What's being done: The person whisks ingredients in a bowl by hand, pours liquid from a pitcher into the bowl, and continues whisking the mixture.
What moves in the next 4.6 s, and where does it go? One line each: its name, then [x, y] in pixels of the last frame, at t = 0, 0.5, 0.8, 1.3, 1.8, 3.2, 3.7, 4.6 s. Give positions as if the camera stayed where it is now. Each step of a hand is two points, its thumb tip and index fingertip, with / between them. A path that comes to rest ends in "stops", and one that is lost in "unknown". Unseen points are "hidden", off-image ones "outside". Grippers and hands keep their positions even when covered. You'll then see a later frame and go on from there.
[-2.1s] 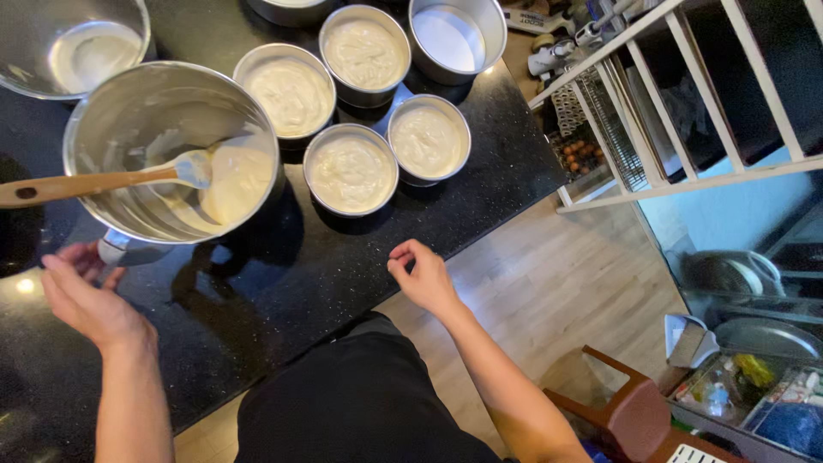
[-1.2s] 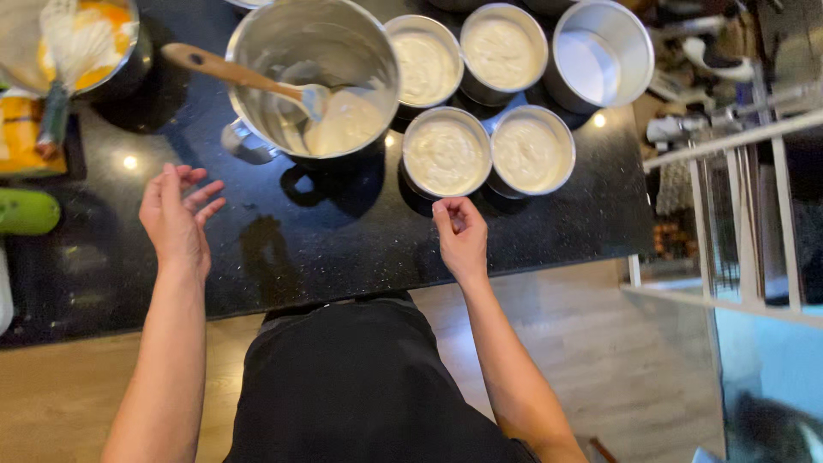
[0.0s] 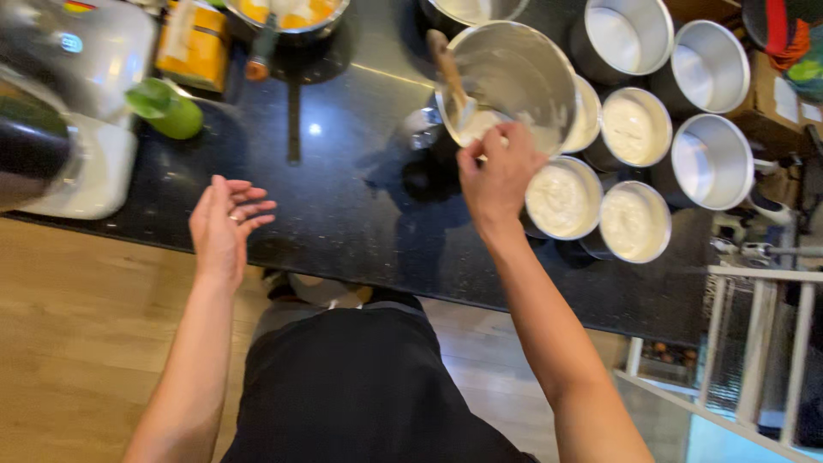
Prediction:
empty steel mixing bowl: [473, 10] [473, 10] [473, 10] [473, 10] [473, 10] [473, 10] outside outside
left hand: [213, 179]/[244, 187] [37, 188]/[30, 185] outside outside [221, 67]/[247, 80] [241, 69]/[230, 75] outside outside
right hand: [471, 147]/[481, 149] [238, 204]/[250, 195] [98, 81]/[113, 61] [57, 23]/[87, 37] [401, 193]/[413, 191] [443, 175]/[455, 160] [537, 228]/[526, 234] [603, 251]/[592, 252]

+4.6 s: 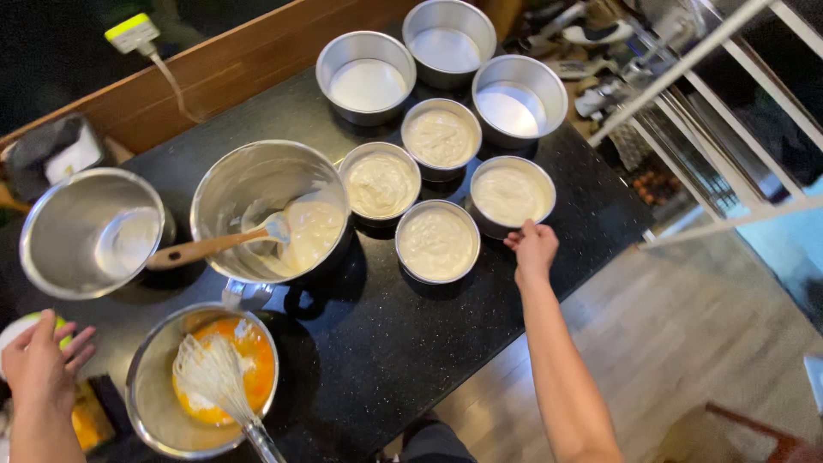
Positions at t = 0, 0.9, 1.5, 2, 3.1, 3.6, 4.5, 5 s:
steel bowl of egg yolk mixture: [203, 381] [203, 381] [203, 381] [203, 381] [220, 364] [258, 345] [293, 326] [304, 321]
wire whisk with wooden-tipped handle: [239, 412] [239, 412] [239, 412] [239, 412] [239, 412] [243, 359] [303, 316] [309, 339]
left hand: [49, 313]/[51, 321] [84, 384]/[130, 370] [27, 364]/outside [12, 366]/outside [175, 428]/[207, 402] [193, 368]/[209, 374] [236, 351]/[244, 359] [245, 342]/[255, 349]
right hand: [529, 219]/[522, 226] [508, 262]/[513, 265] [377, 355]/[385, 352] [324, 402]/[334, 372] [337, 329]/[325, 284] [289, 271]/[301, 308] [374, 245]/[378, 281] [369, 267]/[382, 301]

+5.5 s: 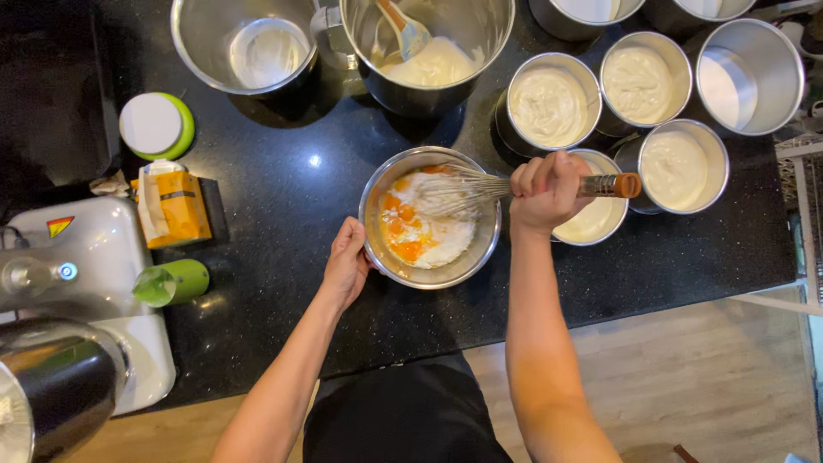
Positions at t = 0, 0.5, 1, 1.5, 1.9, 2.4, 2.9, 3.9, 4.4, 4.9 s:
steel bowl of egg yolk mixture: [430, 217] [427, 218] [427, 212] [421, 212] [412, 218] [412, 202] [407, 213] [400, 220] [405, 227] [408, 230]
wire whisk with wooden-tipped handle: [512, 188] [492, 232] [501, 173] [484, 195] [502, 221] [466, 182] [481, 174] [462, 225] [468, 228] [487, 216]
left hand: [360, 224]/[363, 235] [356, 219]/[360, 231] [358, 223]/[362, 233] [351, 219]/[358, 232] [340, 224]/[346, 237] [342, 217]/[348, 229] [337, 223]/[341, 233] [330, 234]/[335, 244] [333, 236]/[340, 248] [339, 238]/[345, 248]
right hand: [564, 156]/[557, 180] [535, 192]/[532, 224] [529, 135]/[537, 165] [519, 156]/[519, 181] [523, 181]/[536, 207] [506, 150]/[508, 175] [503, 131]/[520, 164] [496, 186]/[504, 212] [500, 179]/[509, 208] [509, 161]/[523, 190]

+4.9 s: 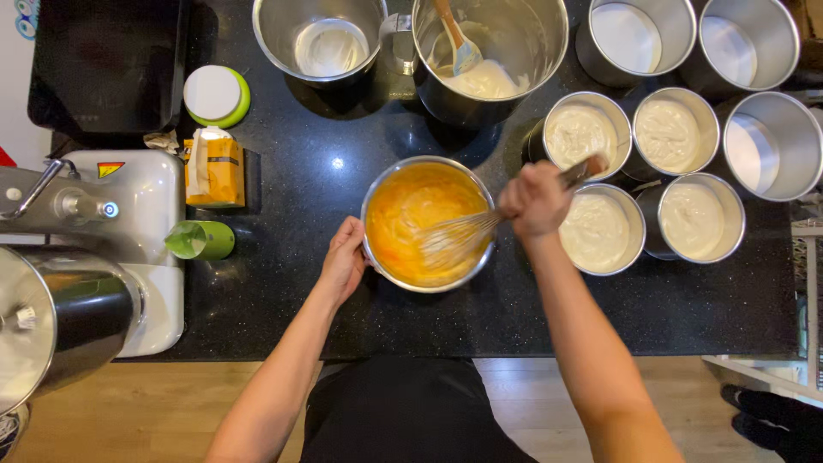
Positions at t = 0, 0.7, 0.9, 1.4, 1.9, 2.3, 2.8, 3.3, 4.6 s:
steel bowl of egg yolk mixture: [428, 224] [428, 209] [436, 230] [435, 213] [430, 231] [444, 237] [411, 211] [434, 234] [414, 222]
wire whisk with wooden-tipped handle: [507, 212] [479, 205] [504, 179] [486, 199] [499, 184] [495, 175] [466, 212] [499, 179] [499, 214]
left hand: [362, 222]/[366, 233] [362, 214]/[366, 223] [366, 227]/[370, 236] [369, 220]/[373, 228] [362, 229]/[366, 238] [374, 233]/[378, 243] [345, 221]/[352, 230] [364, 230]/[369, 240] [346, 228]/[350, 238]
right hand: [534, 166]/[544, 195] [505, 165]/[515, 193] [517, 144]/[532, 167] [521, 158]/[527, 188] [510, 138]/[527, 165] [502, 138]/[519, 158] [495, 158]/[509, 182] [515, 140]/[533, 165] [516, 171]/[527, 197]

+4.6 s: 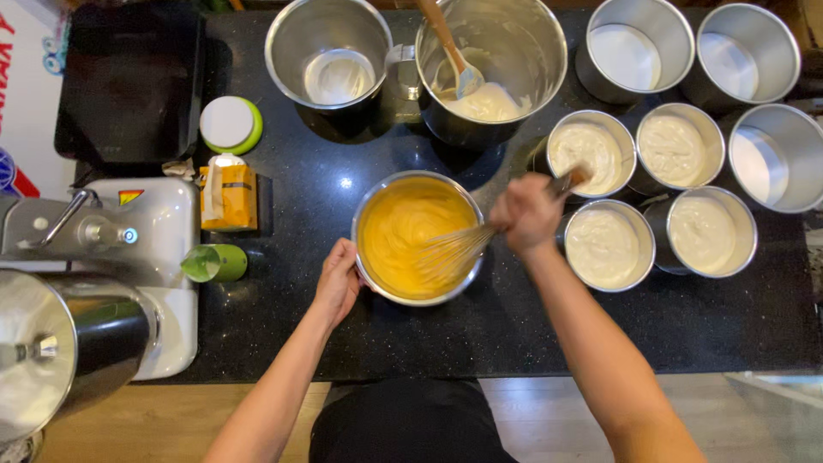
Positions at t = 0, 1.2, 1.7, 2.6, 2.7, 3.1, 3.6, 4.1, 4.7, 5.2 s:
steel bowl of egg yolk mixture: [419, 238] [433, 232] [433, 251] [434, 231] [435, 229] [443, 234] [443, 224] [434, 227] [435, 231] [451, 256]
wire whisk with wooden-tipped handle: [499, 226] [488, 223] [509, 202] [495, 203] [479, 201] [521, 195] [494, 202] [505, 218] [488, 226] [500, 192]
left hand: [354, 246]/[357, 255] [366, 242]/[372, 253] [366, 252]/[371, 263] [367, 230]/[374, 240] [368, 229]/[374, 239] [378, 237]/[384, 248] [378, 235]/[384, 245] [369, 238]/[376, 248] [371, 235]/[378, 247] [383, 250]/[387, 262]
right hand: [513, 185]/[526, 209] [523, 182]/[525, 203] [525, 160]/[537, 186] [534, 161]/[530, 179] [519, 156]/[518, 176] [574, 146]/[558, 185] [547, 163]/[534, 202] [528, 165]/[536, 195] [517, 177]/[531, 199] [505, 148]/[524, 162]

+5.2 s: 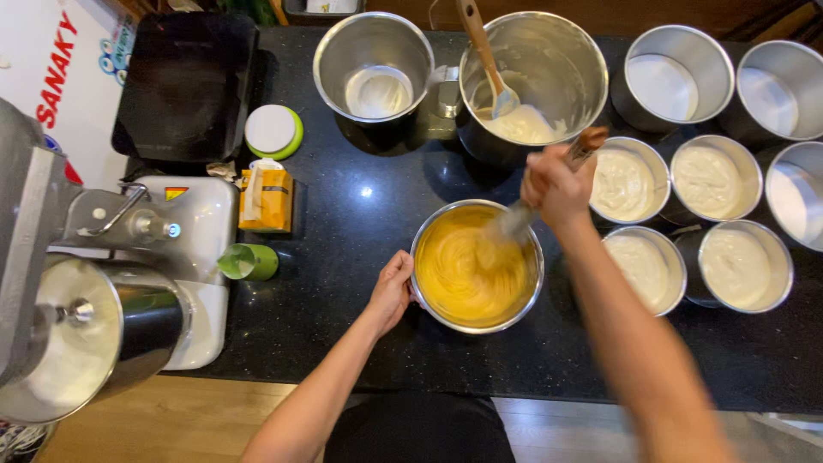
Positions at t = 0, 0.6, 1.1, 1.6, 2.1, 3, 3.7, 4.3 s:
steel bowl of egg yolk mixture: [477, 266] [471, 250] [474, 245] [472, 250] [461, 238] [468, 230] [474, 238] [474, 238]
wire whisk with wooden-tipped handle: [532, 206] [554, 215] [533, 248] [561, 216] [532, 244] [525, 222] [510, 237] [534, 237]
left hand: [409, 255]/[412, 267] [403, 247]/[408, 257] [408, 245]/[414, 258] [405, 252]/[411, 260] [393, 241]/[398, 252] [401, 237]/[406, 245] [483, 318]/[476, 289] unknown
right hand: [541, 163]/[559, 178] [581, 171]/[593, 190] [574, 209]/[576, 231] [585, 186]/[583, 207] [566, 197]/[573, 226] [567, 189]/[566, 210] [548, 210]/[551, 233] [574, 210]/[577, 233]

